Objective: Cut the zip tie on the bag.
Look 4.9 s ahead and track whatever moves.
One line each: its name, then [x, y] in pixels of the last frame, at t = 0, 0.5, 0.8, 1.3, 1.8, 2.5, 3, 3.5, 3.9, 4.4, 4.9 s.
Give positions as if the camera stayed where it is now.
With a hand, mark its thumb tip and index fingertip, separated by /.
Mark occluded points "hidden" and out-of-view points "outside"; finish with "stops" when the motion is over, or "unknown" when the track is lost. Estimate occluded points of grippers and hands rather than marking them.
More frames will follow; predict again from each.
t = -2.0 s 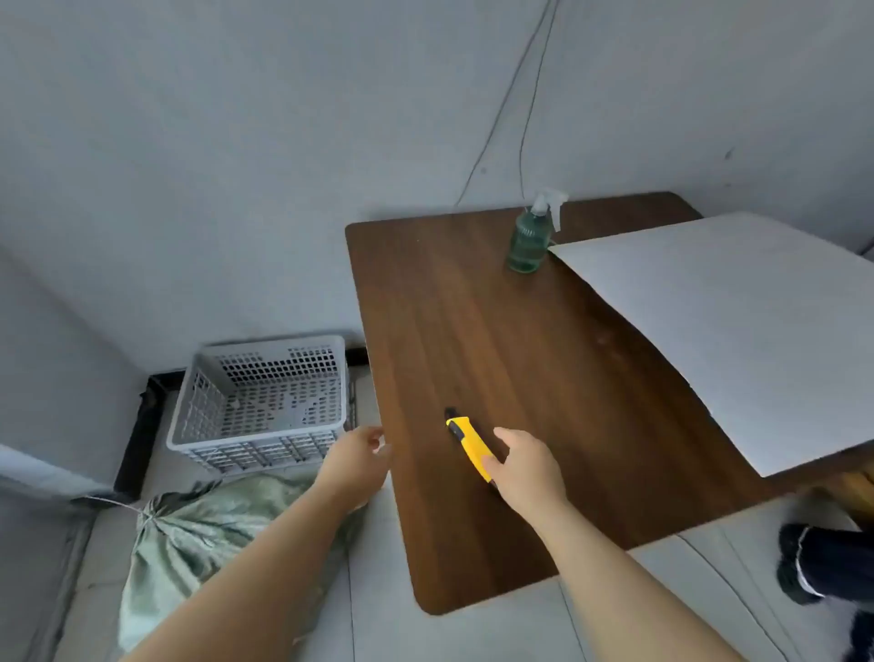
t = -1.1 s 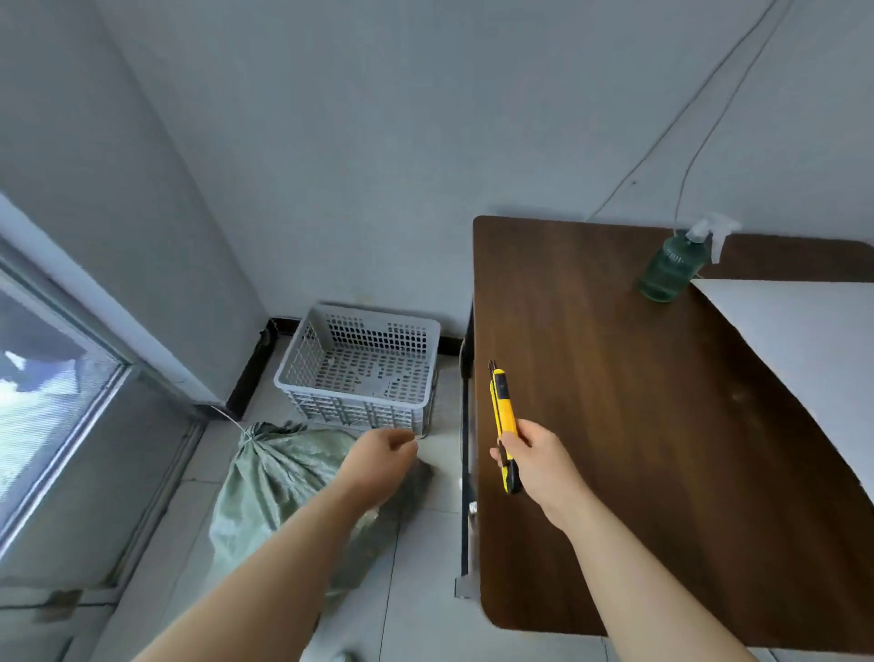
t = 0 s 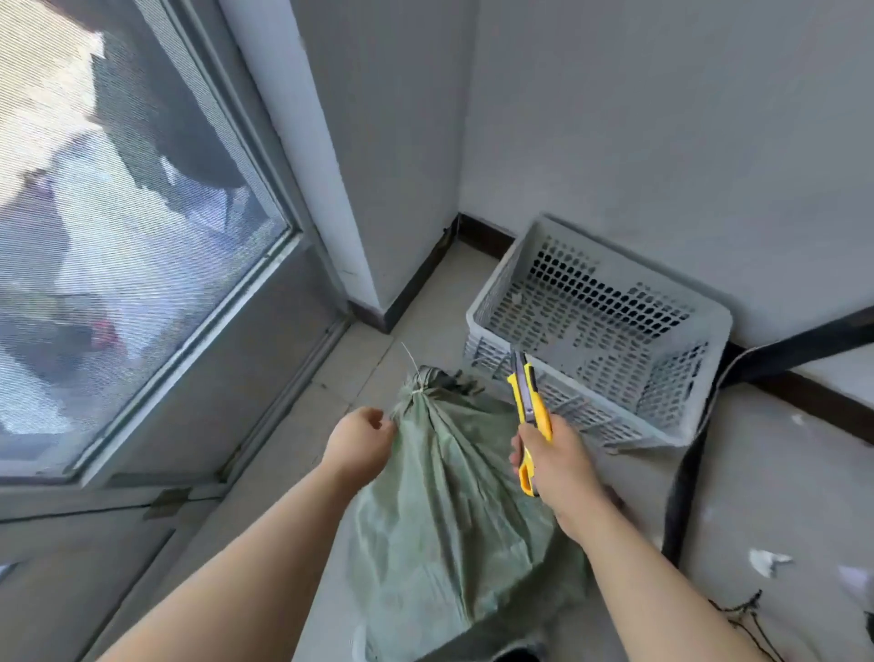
yellow utility knife: [530, 418] [508, 409] [518, 407] [551, 425] [570, 439] [569, 443] [558, 442] [561, 446] [561, 455] [563, 445] [571, 446]
green woven sack: [457, 525] [473, 513] [477, 507] [501, 521] [514, 536] [518, 538] [517, 533] [523, 533] [520, 536] [524, 526] [521, 527]
white zip tie: [412, 362] [412, 362] [442, 340] [503, 359] [549, 384] [545, 369] [538, 359] [537, 355] [545, 361] [544, 357] [560, 373]
left hand: [390, 423]/[395, 428] [434, 405]/[407, 426] [438, 400]/[432, 402] [465, 412]/[466, 423] [491, 423]/[487, 415] [502, 417]/[494, 410] [504, 414]/[503, 415] [498, 407]/[507, 431] [496, 403]/[501, 417] [505, 402]/[516, 424] [499, 401]/[506, 414]
right hand: [522, 427]/[517, 432] [504, 400]/[504, 422] [523, 398]/[513, 407] [546, 434]/[547, 413] [567, 445]/[568, 417] [566, 448]/[571, 423] [556, 452]/[570, 434] [558, 452]/[569, 435] [554, 467]/[568, 450] [556, 451]/[568, 451] [565, 450]/[577, 437]

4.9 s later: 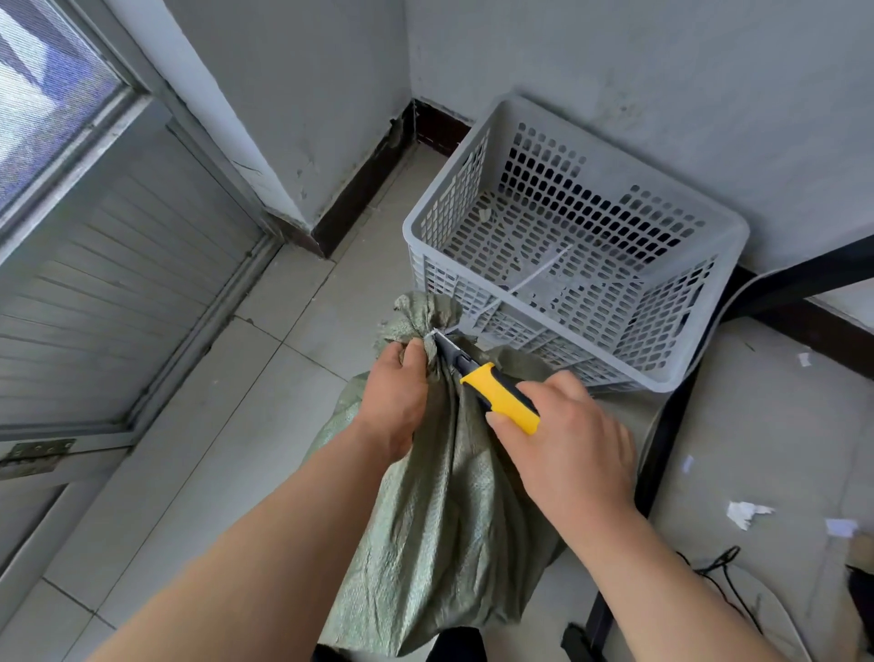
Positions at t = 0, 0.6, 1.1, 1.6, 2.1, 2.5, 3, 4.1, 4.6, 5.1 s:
yellow utility knife: [501, 396] [493, 375] [587, 382] [572, 333] [550, 304] [557, 285] [567, 299] [546, 342] [535, 325] [564, 334]
green woven sack: [444, 494] [440, 488] [449, 465] [455, 457] [440, 434] [456, 434] [450, 438] [457, 467] stops
white zip tie: [503, 295] hidden hidden [560, 233] [517, 134] [529, 189] [535, 140] [521, 163] [490, 171] [546, 132]
left hand: [414, 333]/[425, 352] [410, 365]/[424, 386] [431, 332]/[400, 334] [453, 292]/[425, 322] [443, 246]/[421, 271] [426, 253]/[388, 229] [438, 256]/[430, 200] [447, 285]/[445, 270] [428, 280]/[428, 280] [433, 228]/[443, 250]
right hand: [489, 402]/[513, 382] [481, 387]/[515, 409] [584, 406]/[601, 413] [562, 341]/[575, 366] [537, 313]/[555, 353] [549, 299]/[570, 337] [556, 313]/[581, 343] [536, 389]/[574, 356] [525, 328]/[554, 301] [549, 342]/[576, 309]

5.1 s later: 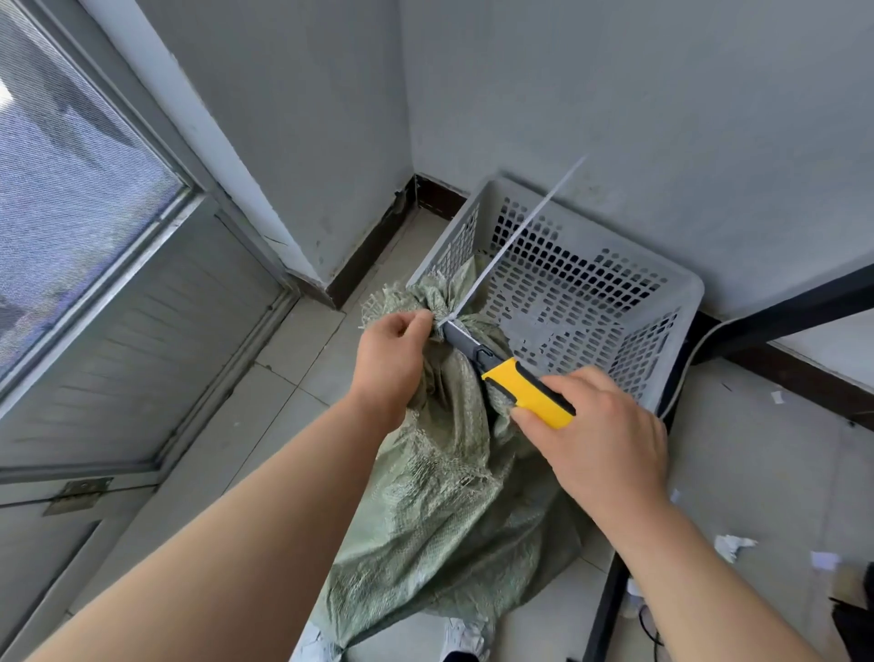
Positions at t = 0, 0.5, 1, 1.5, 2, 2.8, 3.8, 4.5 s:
yellow utility knife: [524, 390] [525, 403] [529, 398] [545, 382] [525, 384] [517, 389] stops
green woven sack: [444, 491] [443, 493] [444, 491] [451, 487] [463, 490] [448, 491] [449, 485] [451, 508]
white zip tie: [508, 243] [479, 225] [478, 252] [498, 243] [483, 263] [498, 264] [490, 251] [499, 292]
left hand: [428, 309]/[435, 325] [425, 317]/[413, 346] [438, 342]/[454, 334] [441, 338]/[451, 322] [447, 347]/[440, 326] [438, 348]/[430, 331] [453, 339]/[454, 336] [426, 352]/[425, 363]
right hand: [512, 397]/[535, 370] [514, 418]/[537, 398] [518, 410]/[536, 404] [530, 387]/[552, 358] [516, 388]/[540, 374] [504, 395]/[527, 375] [504, 394]/[514, 382] [502, 381]/[525, 375]

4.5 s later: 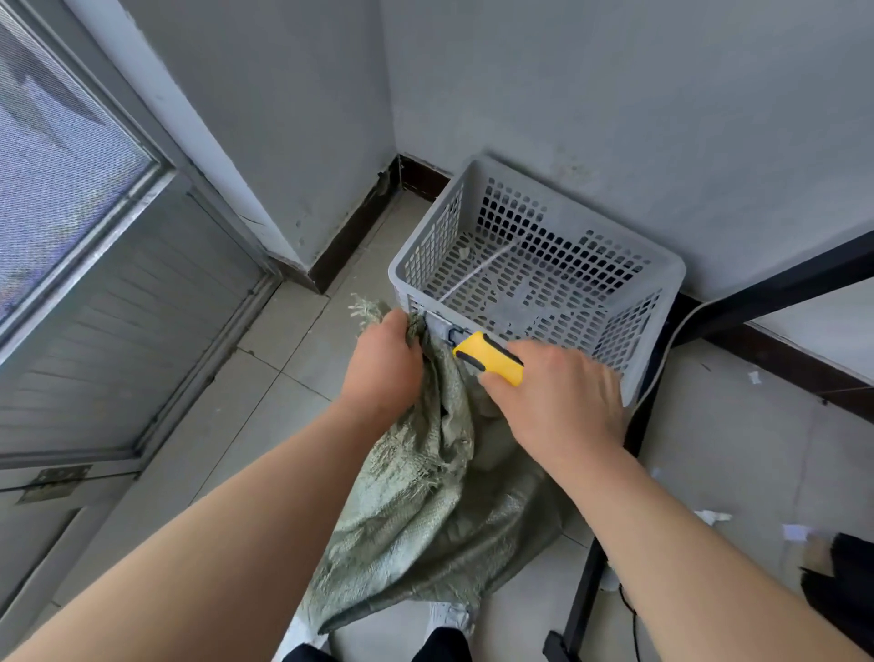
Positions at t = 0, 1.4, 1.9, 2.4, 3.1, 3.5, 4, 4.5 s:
yellow utility knife: [492, 359] [497, 363] [500, 369] [511, 368] [523, 384] [516, 397] [526, 388] [529, 368]
white zip tie: [478, 269] [478, 268] [510, 245] [507, 254] [507, 268] [514, 291] [505, 289] [534, 267]
left hand: [405, 331]/[403, 341] [416, 327]/[413, 340] [442, 336]/[433, 299] [427, 328]/[423, 324] [442, 321]/[443, 315] [433, 328]/[437, 324] [431, 310]/[428, 324] [433, 310]/[430, 325]
right hand: [478, 356]/[503, 351] [489, 365]/[509, 347] [489, 368]/[509, 367] [498, 374]/[521, 400] [516, 368]/[520, 405] [502, 378]/[506, 414] [513, 379]/[535, 417] [518, 371]/[552, 398]

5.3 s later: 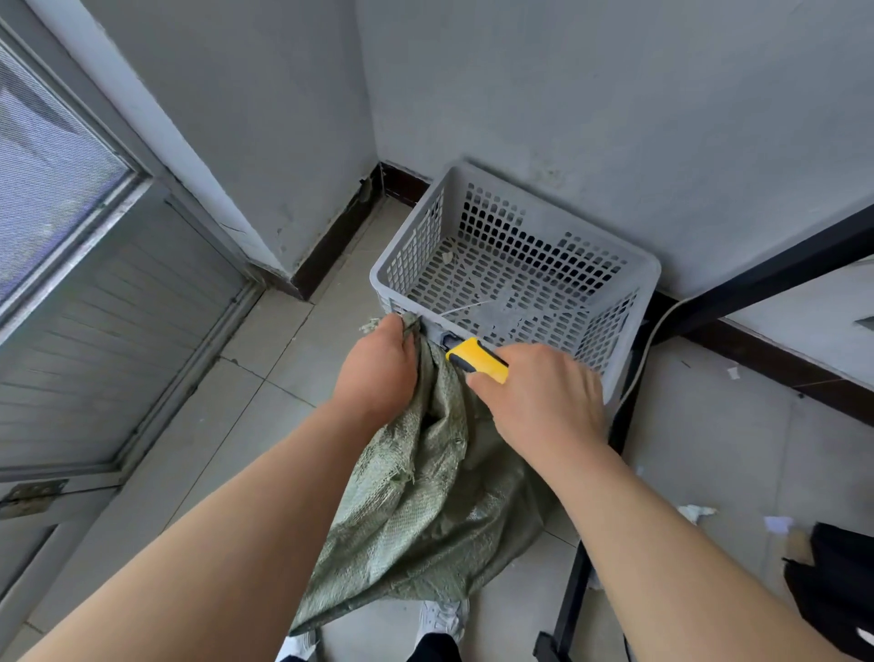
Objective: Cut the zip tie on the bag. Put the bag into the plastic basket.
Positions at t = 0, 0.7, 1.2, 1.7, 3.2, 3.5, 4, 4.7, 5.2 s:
yellow utility knife: [481, 360] [458, 375] [483, 295] [473, 363] [465, 416] [473, 408] [467, 440] [620, 351] [550, 407]
green woven sack: [423, 491] [426, 498] [423, 499] [391, 470] [366, 457] [361, 462] [340, 467] [468, 355] [424, 364]
white zip tie: [462, 308] [479, 321] [465, 309] [451, 297] hidden hidden hidden hidden hidden
left hand: [406, 329]/[398, 346] [406, 330]/[401, 349] [408, 368]/[405, 384] [374, 342]/[360, 309] [302, 408]/[314, 408] [299, 409]/[314, 405] [261, 387]/[277, 390] [453, 241]/[456, 206] [382, 394]/[326, 313]
right hand: [470, 360]/[493, 369] [452, 371]/[477, 412] [469, 284]/[490, 320] [417, 377]/[453, 381] [455, 392]/[448, 404] [446, 427]/[462, 387] [441, 434]/[451, 435] [600, 338]/[611, 341] [515, 390]/[538, 406]

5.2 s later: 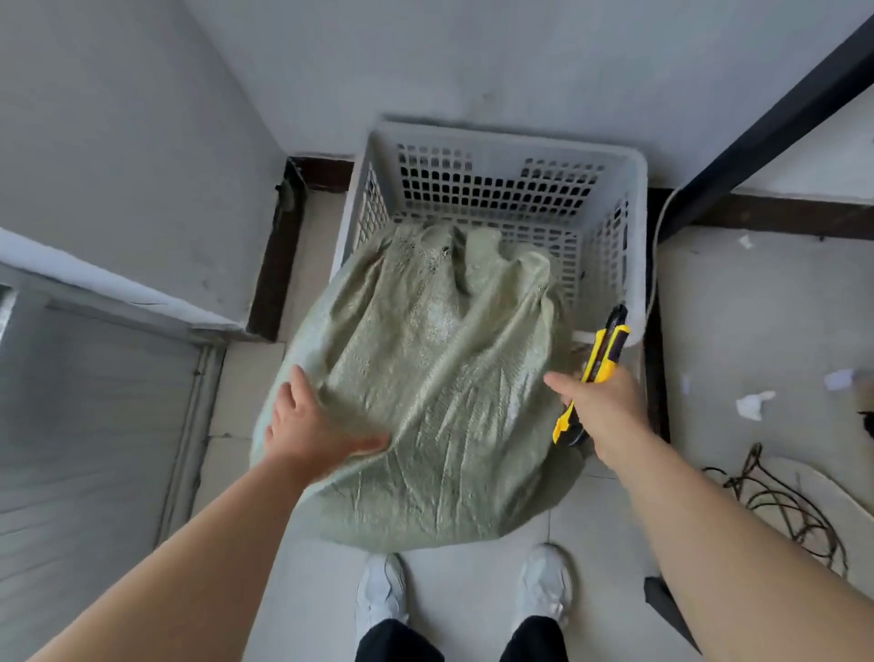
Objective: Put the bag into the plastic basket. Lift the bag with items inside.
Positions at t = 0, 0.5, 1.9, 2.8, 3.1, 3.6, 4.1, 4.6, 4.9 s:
yellow utility knife: [591, 375] [527, 456] [572, 523] [708, 421] [777, 308] outside outside [785, 30] [730, 109]
green woven sack: [430, 382] [414, 395] [482, 411] [516, 455] [536, 440] [544, 239] [515, 121] [506, 165] [494, 234]
left hand: [396, 438]/[295, 366] [320, 427]/[307, 441] [431, 479]/[416, 502] [374, 412]/[367, 396] [323, 332]/[332, 333] [304, 38]/[314, 37] outside [323, 14]/[338, 11] [330, 117]/[339, 112]
right hand: [545, 372]/[575, 378] [507, 457]/[517, 463] [544, 524]/[557, 522] [663, 414]/[689, 420] [709, 303]/[757, 304] outside outside [726, 54]/[748, 30] [675, 126]/[695, 105]

